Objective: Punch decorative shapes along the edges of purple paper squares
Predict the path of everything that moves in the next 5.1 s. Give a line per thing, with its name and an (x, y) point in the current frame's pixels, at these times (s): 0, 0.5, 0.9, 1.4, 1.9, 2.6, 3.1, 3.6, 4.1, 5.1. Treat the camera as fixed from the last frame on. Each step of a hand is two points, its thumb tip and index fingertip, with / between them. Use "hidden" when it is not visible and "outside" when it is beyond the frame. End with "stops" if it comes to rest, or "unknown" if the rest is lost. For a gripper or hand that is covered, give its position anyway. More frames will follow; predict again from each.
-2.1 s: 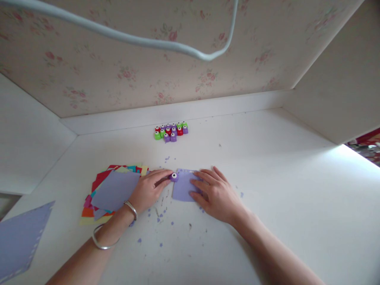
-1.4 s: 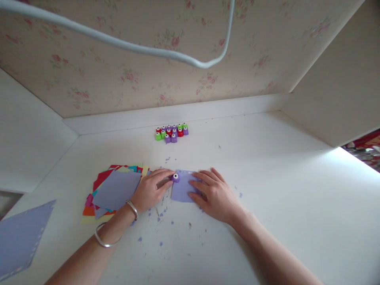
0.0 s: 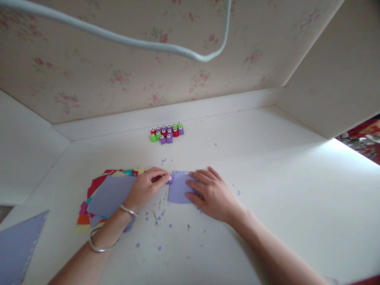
purple craft punch: (170, 179) (171, 179) (172, 179) (173, 179) (172, 179) (172, 179) (167, 179) (159, 180) (176, 193) (233, 158)
left hand: (170, 176)/(172, 177) (171, 176)/(172, 177) (172, 176)/(173, 176) (174, 177)/(174, 177) (175, 177)/(175, 177) (174, 178)/(173, 179) (168, 179)/(171, 176) (159, 184)/(162, 176) (173, 200)/(174, 185) (177, 208)/(186, 204)
right hand: (190, 194)/(186, 184) (190, 194)/(186, 185) (190, 194)/(187, 185) (189, 194)/(186, 185) (189, 195)/(186, 185) (188, 195)/(185, 185) (188, 196)/(185, 186) (188, 196)/(185, 186) (186, 193)/(181, 182) (227, 157)/(233, 155)

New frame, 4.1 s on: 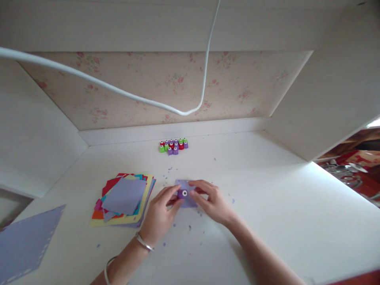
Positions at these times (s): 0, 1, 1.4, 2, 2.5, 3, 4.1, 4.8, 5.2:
purple craft punch: (183, 194) (229, 171) stops
purple craft punch: (170, 151) (170, 151) (170, 151) (170, 151) (170, 176) (170, 192) (174, 195) stops
left hand: (180, 199)/(181, 187) (182, 207)/(190, 205) (168, 164)/(171, 160) (171, 152)/(171, 151) (171, 176)/(172, 168) (171, 197)/(173, 184) (173, 198)/(175, 190) stops
right hand: (192, 193)/(187, 185) (224, 170)/(229, 168) (204, 178)/(204, 178) (200, 180)/(198, 181) (195, 190)/(195, 181) (197, 185)/(198, 175) (196, 186)/(196, 180) stops

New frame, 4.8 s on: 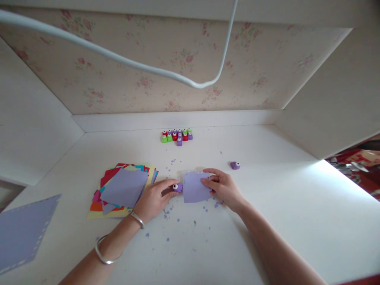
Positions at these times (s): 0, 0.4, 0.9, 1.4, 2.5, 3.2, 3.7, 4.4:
small purple paper square: (197, 187) (196, 187) (195, 190) (195, 190) (193, 194) stops
right hand: (202, 179)/(202, 173) (202, 180)/(202, 173) (201, 182)/(200, 174) (201, 182)/(200, 174) (200, 194)/(194, 181) (198, 199)/(194, 185) stops

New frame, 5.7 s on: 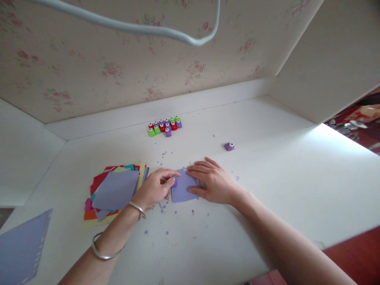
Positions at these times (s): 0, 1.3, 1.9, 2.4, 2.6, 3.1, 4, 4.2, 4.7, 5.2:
purple craft punch: (173, 182) (160, 186) (176, 199) (215, 152) (219, 151) (223, 148) stops
purple craft punch: (168, 132) (168, 132) (168, 132) (168, 132) (168, 132) (168, 132) (168, 132) (168, 129) (168, 154) (164, 181)
left hand: (175, 179)/(180, 177) (159, 190)/(157, 179) (173, 203)/(172, 188) (171, 203)/(174, 192) (171, 203)/(174, 193) (172, 204)/(176, 196) (173, 133)/(166, 129) (169, 133)/(167, 130) (165, 157)/(165, 147) (158, 185)/(163, 175)
right hand: (191, 190)/(186, 175) (190, 192)/(185, 176) (176, 211)/(168, 197) (212, 153)/(212, 148) (217, 151)/(219, 148) (220, 148)/(226, 143) (185, 184)/(187, 167) (184, 184)/(187, 167) (188, 199)/(184, 181) (187, 196)/(184, 180)

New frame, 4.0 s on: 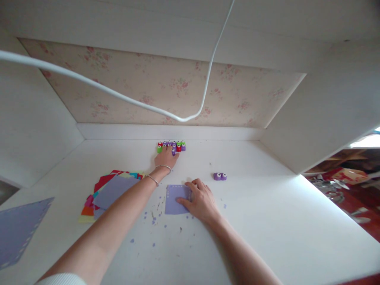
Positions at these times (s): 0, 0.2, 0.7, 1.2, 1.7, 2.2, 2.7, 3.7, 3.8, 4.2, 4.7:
purple craft punch: (174, 151) (174, 149) (169, 170) (162, 193) (163, 194) stops
left hand: (178, 153)/(173, 148) (175, 152)/(173, 150) (168, 172)/(170, 164) (158, 195)/(163, 187) (159, 195)/(164, 189) (161, 196)/(166, 190) stops
right hand: (180, 199)/(184, 185) (179, 199)/(184, 185) (180, 213)/(180, 197) (180, 211)/(180, 196) (182, 203)/(180, 196) (180, 206)/(179, 186) (182, 203)/(179, 190) (180, 206)/(180, 194) (181, 207)/(180, 194) (180, 208)/(180, 195) (181, 207)/(180, 199)

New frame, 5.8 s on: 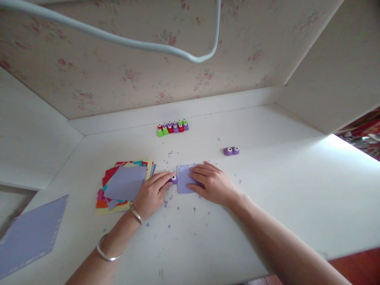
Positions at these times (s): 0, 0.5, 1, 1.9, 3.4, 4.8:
small purple paper square: (189, 179) (189, 179) (189, 175) (185, 161) (184, 172) (188, 177)
right hand: (190, 187)/(189, 179) (190, 188)/(188, 179) (190, 189)/(185, 188) (193, 175)/(190, 176) (193, 183)/(187, 181) (192, 189)/(188, 186)

